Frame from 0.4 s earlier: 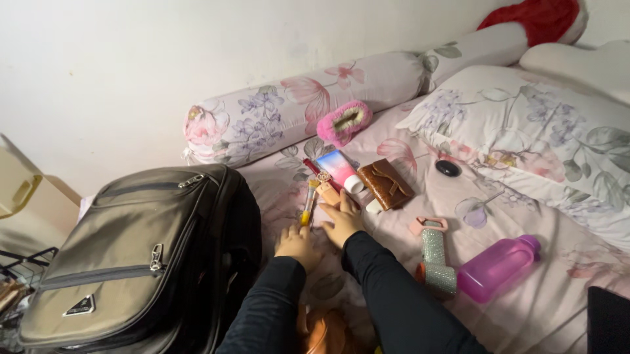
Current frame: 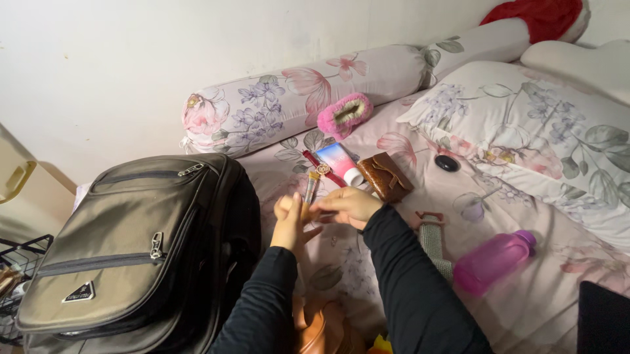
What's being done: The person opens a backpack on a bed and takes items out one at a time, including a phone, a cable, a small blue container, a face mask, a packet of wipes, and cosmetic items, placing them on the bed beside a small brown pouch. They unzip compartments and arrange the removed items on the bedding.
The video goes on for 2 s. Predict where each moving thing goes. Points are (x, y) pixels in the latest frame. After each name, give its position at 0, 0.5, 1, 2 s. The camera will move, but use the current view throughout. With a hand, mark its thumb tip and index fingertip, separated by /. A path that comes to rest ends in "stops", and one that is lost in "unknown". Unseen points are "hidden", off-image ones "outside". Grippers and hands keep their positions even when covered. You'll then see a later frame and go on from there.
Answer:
peach foundation bottle: (307, 212) (335, 220) (315, 233) (271, 250)
brown wallet: (385, 177) (387, 167) (442, 186) (429, 188)
blue and pink cosmetic tube: (339, 162) (339, 162) (339, 162) (304, 208)
red strap wristwatch: (323, 169) (323, 169) (323, 169) (289, 221)
clear and yellow cosmetic vial: (311, 189) (311, 189) (311, 189) (274, 220)
small yellow and red lip balm: hidden hidden (392, 186) (306, 240)
left hand: (303, 196)/(291, 196) (327, 213)/(334, 213) (305, 242)/(292, 225) (246, 237)/(255, 226)
right hand: (320, 198)/(313, 201) (389, 173)/(401, 162) (412, 170)/(440, 149) (309, 227)/(317, 204)

